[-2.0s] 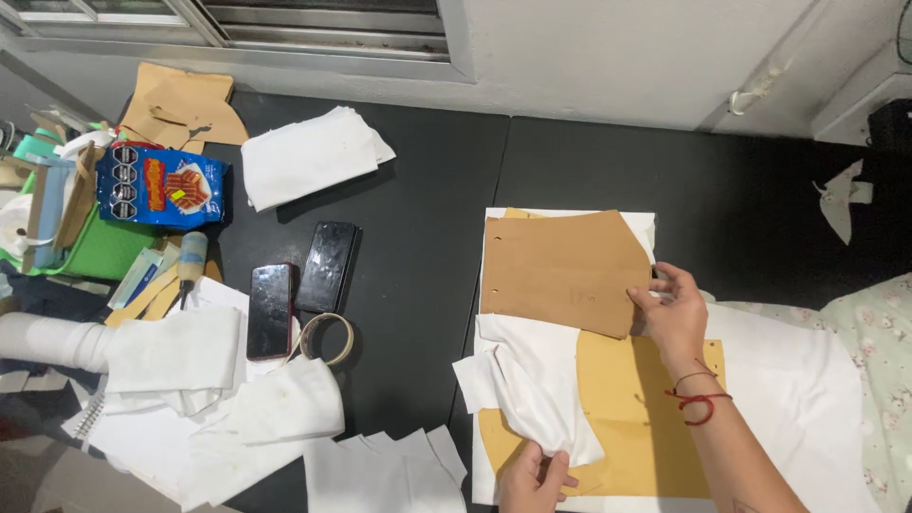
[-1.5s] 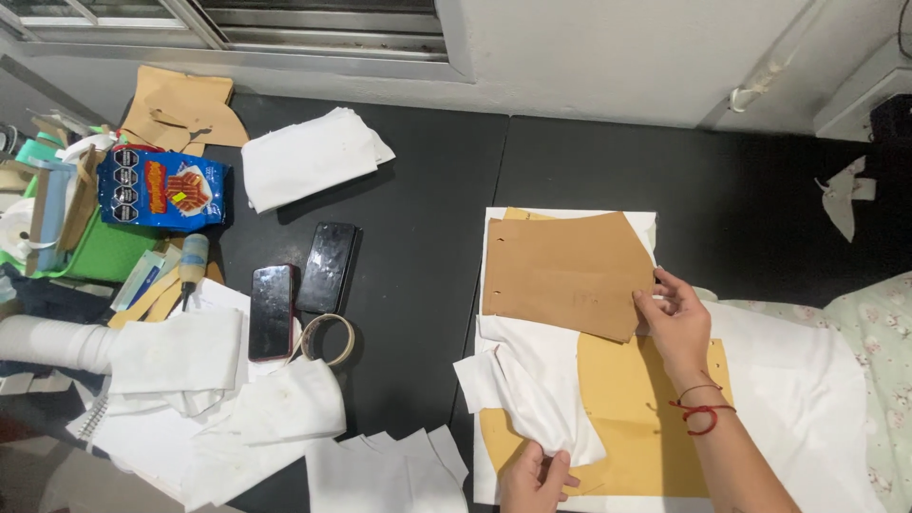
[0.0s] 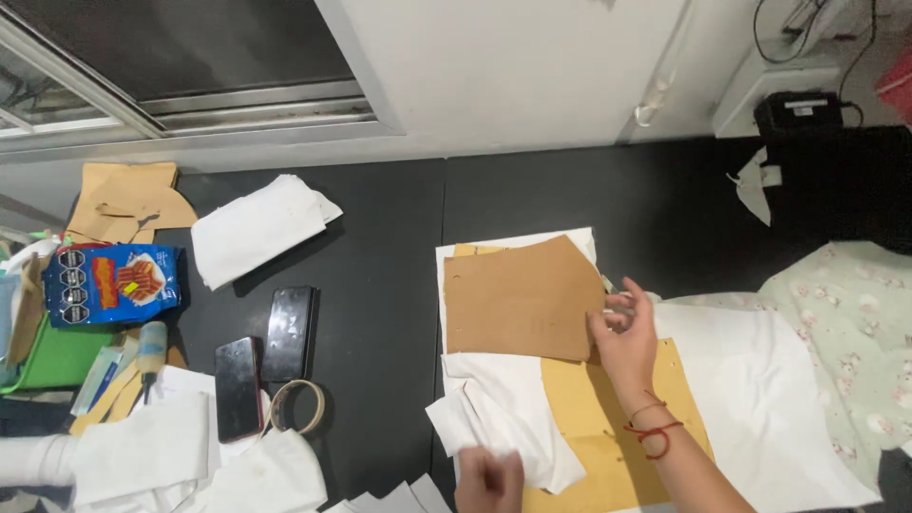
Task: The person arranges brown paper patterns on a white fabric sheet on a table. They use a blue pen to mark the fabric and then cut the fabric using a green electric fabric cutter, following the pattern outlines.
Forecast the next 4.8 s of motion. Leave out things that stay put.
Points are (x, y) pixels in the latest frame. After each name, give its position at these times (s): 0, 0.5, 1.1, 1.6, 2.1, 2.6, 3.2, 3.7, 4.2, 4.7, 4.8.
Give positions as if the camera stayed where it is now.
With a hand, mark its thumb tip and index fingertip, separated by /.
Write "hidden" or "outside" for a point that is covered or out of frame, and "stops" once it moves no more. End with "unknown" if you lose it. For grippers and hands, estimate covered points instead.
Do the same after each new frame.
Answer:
brown paper pattern: (523, 299) (545, 365) (534, 427) (523, 297) (525, 296) (512, 294) (511, 288) (519, 291) stops
small yellow pattern with handwriting: (475, 249) (475, 249) (475, 249) hidden hidden hidden hidden (770, 309) (804, 379) (790, 396) (796, 394)
white fabric sheet with pale green printed side: (720, 378) (720, 378) (720, 378) (720, 378) (697, 373) (716, 368) (711, 372) (726, 389) (728, 392) (720, 394) (721, 394)
left hand: (512, 454)/(494, 489) (493, 397)/(490, 378) (474, 398)/(473, 396) (439, 379)/(440, 374) (451, 393)/(451, 385) stops
right hand: (594, 317)/(624, 286) (591, 390)/(646, 352) (603, 399)/(609, 403) (588, 292)/(595, 282) (590, 286)/(595, 281) (583, 295)/(580, 283) (567, 287)/(563, 283) (838, 332)/(842, 321) (880, 395)/(868, 385) (864, 413)/(859, 403) (869, 412)/(868, 400)

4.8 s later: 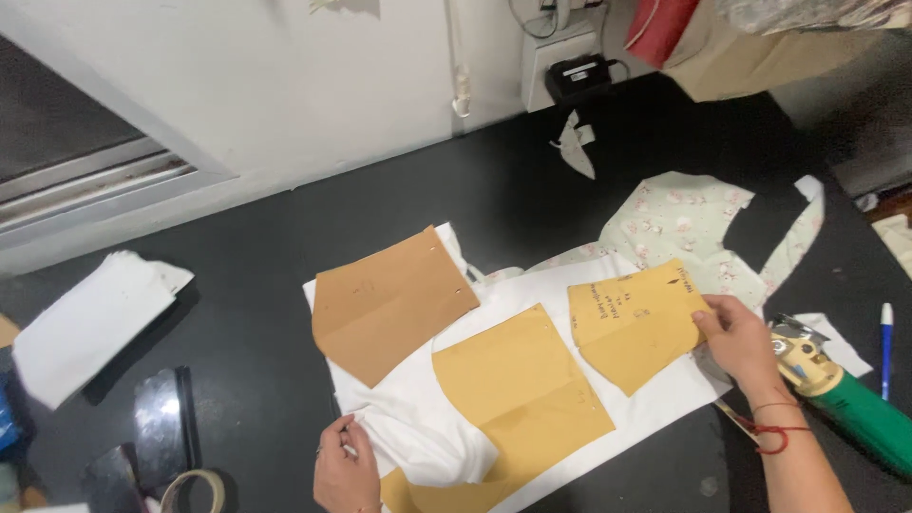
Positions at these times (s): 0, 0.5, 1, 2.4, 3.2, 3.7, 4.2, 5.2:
small yellow pattern with handwriting: (636, 322) (636, 325) (636, 325) (637, 325) (637, 323) (637, 323) (641, 286) (572, 236)
white fabric sheet with pale green printed side: (574, 345) (570, 344) (571, 344) (570, 342) (570, 340) (570, 340) (586, 348) (590, 324)
left hand: (349, 427)/(350, 419) (351, 429)/(348, 420) (351, 430)/(350, 421) (350, 429)/(349, 421) (351, 431)/(349, 421) (352, 429)/(350, 421) (353, 430)/(350, 421) (398, 477)/(396, 455)
right hand: (698, 315)/(698, 305) (697, 316)/(696, 308) (697, 315)/(696, 307) (697, 315)/(696, 308) (698, 315)/(695, 307) (698, 315)/(697, 306) (695, 316)/(709, 311) (440, 317)/(460, 284)

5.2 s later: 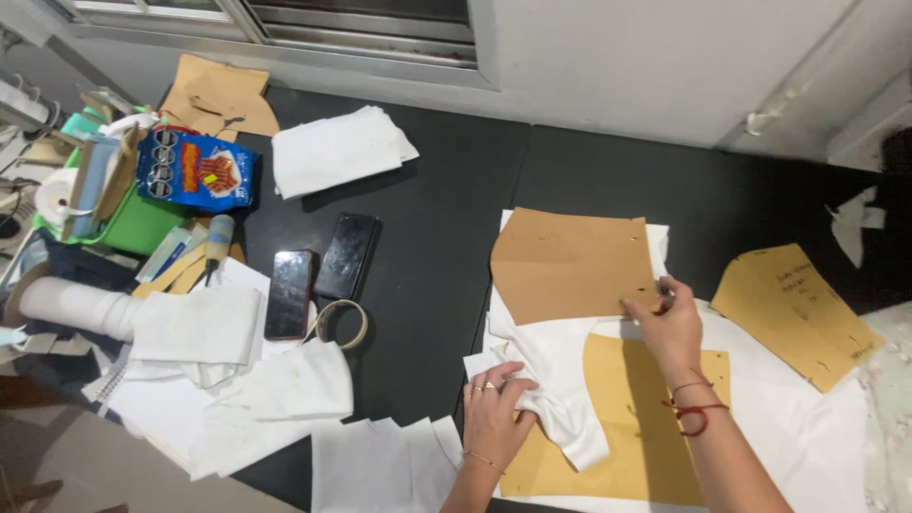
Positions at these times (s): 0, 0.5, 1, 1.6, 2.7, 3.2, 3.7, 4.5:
brown paper pattern: (573, 265) (772, 305) (779, 369) (787, 437) (729, 442) (693, 435) (622, 338) (653, 195)
small yellow pattern with handwriting: (792, 312) (792, 312) (792, 312) (792, 312) (792, 312) (792, 312) (792, 312) (823, 279)
large yellow paper pattern: (627, 420) (627, 420) (627, 420) (627, 420) (585, 402) (374, 323) (378, 305) (378, 305)
white fabric sheet with pale green printed side: (748, 399) (679, 340) (714, 337) (714, 337) (714, 337) (714, 337) (714, 337) (707, 390)
left hand: (523, 408)/(533, 390) (491, 236)/(481, 227) (510, 416)/(512, 390) (491, 478)/(476, 451) (484, 436)/(483, 431) (339, 421)/(336, 422) (437, 424)/(399, 402) (509, 298)/(504, 291)
right hand: (628, 301)/(658, 284) (819, 402)/(848, 399) unknown

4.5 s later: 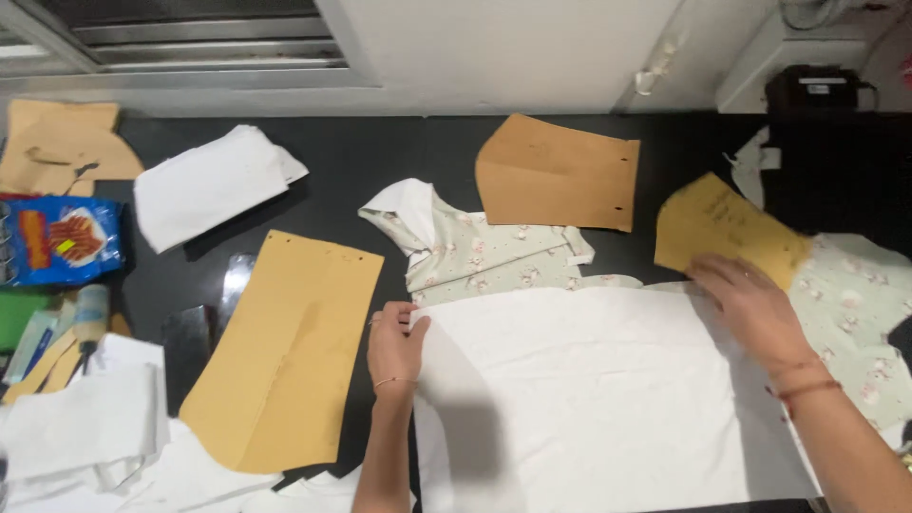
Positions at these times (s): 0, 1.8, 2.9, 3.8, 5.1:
brown paper pattern: (556, 175) (556, 175) (570, 302) outside (528, 497)
small yellow pattern with handwriting: (727, 234) (726, 202) stops
white fabric sheet with pale green printed side: (641, 363) (632, 369) (619, 370) stops
left hand: (423, 320)/(417, 313) (421, 435)/(418, 433) outside/(441, 501) outside outside
right hand: (707, 296)/(690, 270) (787, 427)/(790, 417) (630, 380)/(631, 365) outside outside/(616, 494)

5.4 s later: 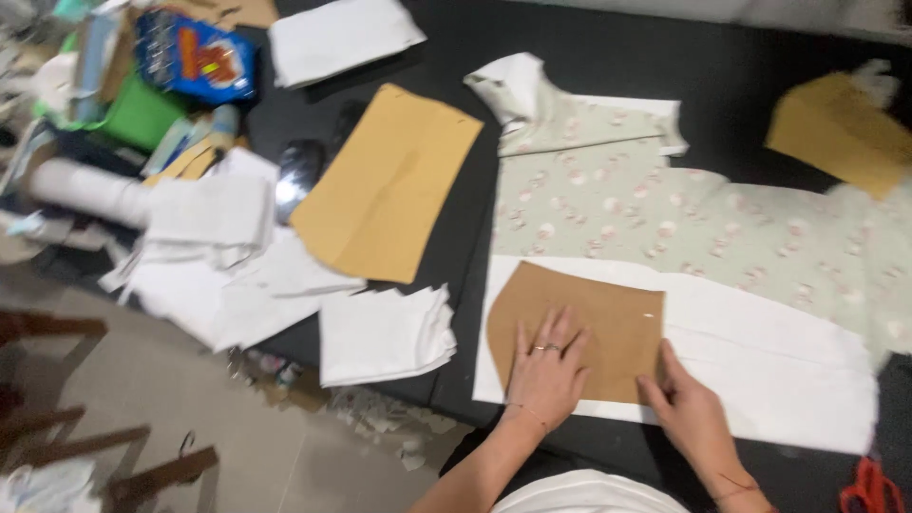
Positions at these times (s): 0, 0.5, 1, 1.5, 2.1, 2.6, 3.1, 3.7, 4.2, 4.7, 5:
blue pen with white cap: hidden outside (911, 395) (710, 328) (721, 433) (578, 266) (686, 298) (527, 358) (500, 297) (551, 235) (573, 360)
left hand: (585, 370)/(587, 327) (599, 370)/(608, 328) (622, 360)/(629, 336) (655, 382)/(661, 303) (646, 380)/(650, 299) (586, 354)/(556, 278) (592, 358)/(555, 287) (575, 398)/(571, 352) (579, 424)/(572, 351) (557, 396)/(562, 362) (486, 388)/(500, 375)
right hand: (644, 384)/(666, 340) outside unknown

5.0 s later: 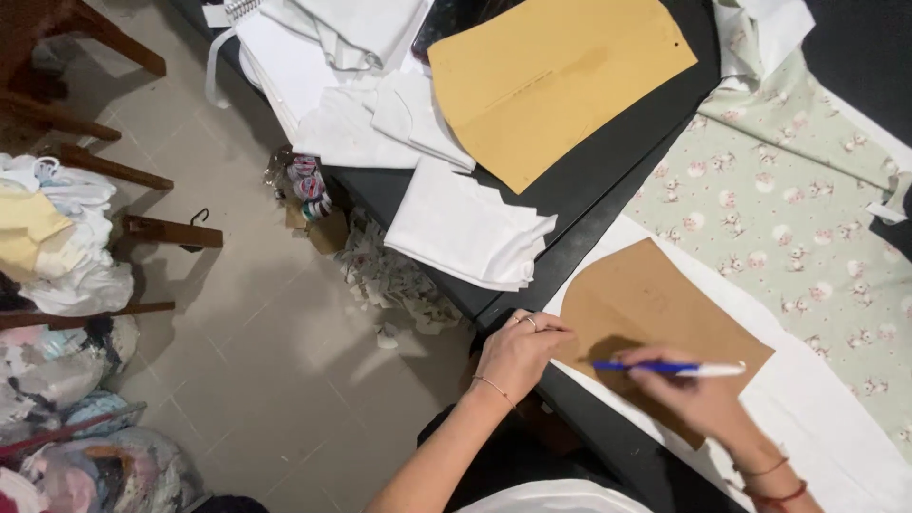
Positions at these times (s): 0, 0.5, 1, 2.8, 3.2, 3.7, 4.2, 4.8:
blue pen with white cap: (670, 368) (743, 433) (841, 441) (805, 434) stops
left hand: (551, 340)/(575, 336) (549, 349)/(583, 345) (565, 352)/(598, 338) outside outside (788, 495)/(809, 470) (695, 459)/(717, 467) (691, 448)/(703, 460)
right hand: (639, 366)/(625, 356) (704, 431)/(692, 423) (803, 442)/(843, 450) outside outside unknown

